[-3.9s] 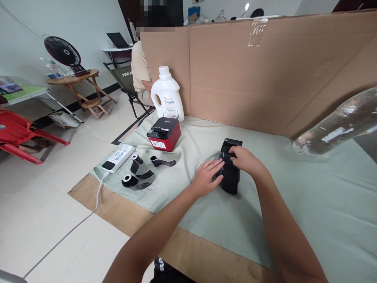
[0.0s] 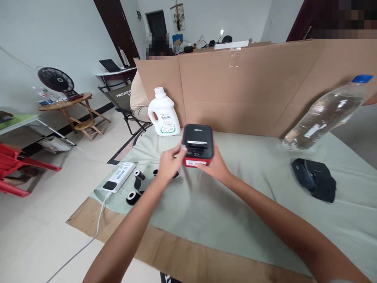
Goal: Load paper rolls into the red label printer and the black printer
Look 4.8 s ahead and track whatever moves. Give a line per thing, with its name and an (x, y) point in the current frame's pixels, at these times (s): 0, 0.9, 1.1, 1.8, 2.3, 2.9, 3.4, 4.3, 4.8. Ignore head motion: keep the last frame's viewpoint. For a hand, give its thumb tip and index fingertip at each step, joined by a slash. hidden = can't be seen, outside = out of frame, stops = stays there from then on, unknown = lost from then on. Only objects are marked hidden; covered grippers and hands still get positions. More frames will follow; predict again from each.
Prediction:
red label printer with black lid: (197, 145) (236, 173) (237, 173) (237, 175) (236, 174) (237, 174) (234, 177) (232, 170) (231, 167)
black paper roll with white core: (139, 175) (139, 175) (139, 175) (139, 175) (139, 175) (139, 175) (139, 175) (139, 175) (151, 162)
black paper roll with white core: hidden hidden hidden (235, 176) (235, 176) (234, 168) (208, 142) (162, 155) (162, 155)
left hand: (185, 148)/(186, 144) (219, 179)/(220, 170) (219, 183)/(224, 180) (223, 189)/(228, 176) (224, 190)/(230, 179) (222, 190)/(229, 182) (221, 188)/(222, 172) (224, 193)/(224, 167) (221, 190)/(222, 172)

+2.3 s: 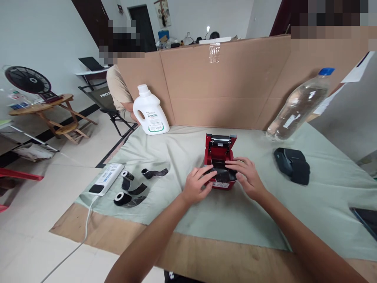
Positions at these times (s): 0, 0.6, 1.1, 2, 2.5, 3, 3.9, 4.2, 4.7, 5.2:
red label printer with black lid: (220, 166) (221, 166) (218, 169) (216, 162) (215, 160) (219, 164) stops
black paper roll with white core: (128, 175) (128, 175) (128, 175) (128, 175) (137, 160) (218, 159) (219, 171) (219, 171) hidden hidden
black paper roll with white core: (220, 168) (221, 161) (192, 137) (150, 154) stops
left hand: (211, 182)/(215, 171) (208, 182)/(215, 174) (208, 181)/(208, 165) (211, 184)/(210, 160) (208, 182)/(208, 165) (209, 183)/(207, 167) (211, 183)/(218, 179) (211, 186)/(218, 182) (209, 187)/(218, 183) (211, 181)/(208, 161)
right hand: (233, 174)/(224, 165) (220, 164)/(218, 164) (191, 138)/(189, 129) (125, 167)/(127, 163) (140, 164)/(140, 156) (221, 160)/(222, 154) (228, 147)/(231, 148) (230, 143)/(228, 142) (230, 163)/(229, 160) (229, 164)/(226, 148)

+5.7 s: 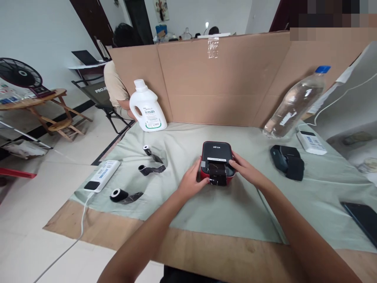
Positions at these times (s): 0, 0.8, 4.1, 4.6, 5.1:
black portable printer: (287, 160) (287, 160) hidden (220, 161) (214, 166)
red label printer with black lid: (217, 162) (215, 160) (157, 134) stops
black paper roll with white core: (118, 195) (118, 195) (129, 166) stops
left hand: (208, 178)/(202, 156) (207, 177)/(207, 162) (133, 154)/(128, 157) (208, 169)/(210, 154) (201, 170)/(207, 155)
right hand: (229, 160)/(226, 148) (217, 180)/(225, 156) unknown

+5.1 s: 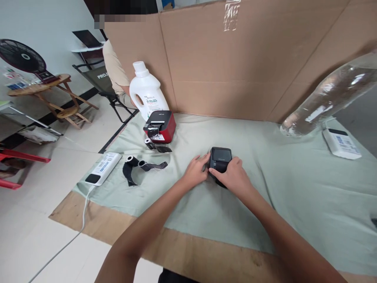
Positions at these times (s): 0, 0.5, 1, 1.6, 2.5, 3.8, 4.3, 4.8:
black portable printer: (220, 163) (221, 164) (222, 165) (222, 159) (220, 157) (217, 153) (220, 159) (222, 158)
black paper roll with white core: hidden hidden hidden (223, 153) (132, 168) (138, 179) stops
black paper roll with white core: (149, 143) (149, 143) (149, 143) (149, 143) (149, 143) (152, 143) (222, 155) (222, 158)
left hand: (206, 169)/(213, 152) (202, 169)/(212, 156) (208, 164)/(212, 156) (214, 166)/(213, 154) (213, 164)/(211, 155) (214, 166)/(213, 156) (217, 168)/(213, 154) (217, 174)/(220, 160)
right hand: (212, 168)/(228, 163) (231, 159)/(235, 150) (239, 159)/(234, 156) (223, 156)/(223, 153) (130, 169)/(130, 164) (153, 142)/(150, 138) (226, 153)/(223, 149) (226, 145)/(227, 138)

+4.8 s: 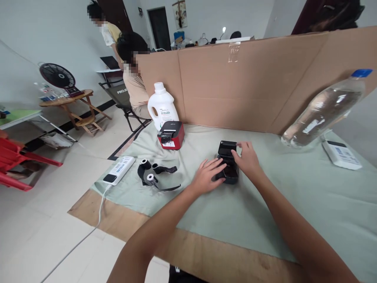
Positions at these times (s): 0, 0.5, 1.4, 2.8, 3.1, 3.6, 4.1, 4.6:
black portable printer: (227, 164) (226, 169) (239, 166) (308, 170) stops
red label printer with black lid: (171, 135) (171, 135) (171, 135) (173, 136) (208, 148) (231, 165) stops
left hand: (224, 178)/(226, 165) (223, 181)/(229, 179) (241, 217)/(251, 205) (163, 134)/(164, 136) (197, 152)/(196, 147) (219, 173)/(218, 165) (217, 175)/(223, 165) (214, 179)/(223, 167)
right hand: (231, 152)/(231, 146) (234, 165)/(231, 166) (233, 168)/(244, 154) (171, 146)/(180, 132) (208, 161)/(220, 142) (232, 184)/(248, 164) (237, 184)/(252, 162) (257, 172)/(246, 161)

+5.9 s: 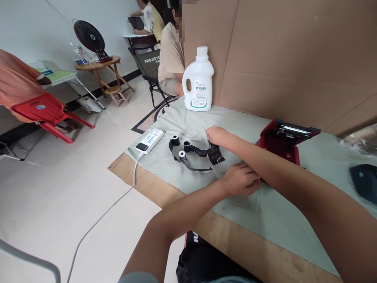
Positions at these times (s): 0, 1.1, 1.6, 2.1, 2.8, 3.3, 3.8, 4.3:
red label printer with black lid: (283, 148) (285, 160) (284, 156) (282, 155) (283, 160) (280, 158) (283, 161) (279, 160)
black paper roll with white core: (183, 156) (300, 142) (278, 152) (275, 154) hidden hidden hidden hidden
left hand: (258, 181)/(261, 180) (258, 179)/(275, 172) (260, 181)/(266, 180) (262, 185)/(265, 185) (263, 190)/(267, 192) (261, 188)/(265, 191) (259, 158)/(270, 150) (229, 136)/(229, 131)
right hand: (210, 138)/(209, 138) (308, 150)/(310, 144) (283, 154)/(280, 151) (282, 155)/(273, 152) (304, 155)/(296, 153) (292, 161)/(290, 144) (297, 161)/(290, 140) (299, 162)/(295, 138)

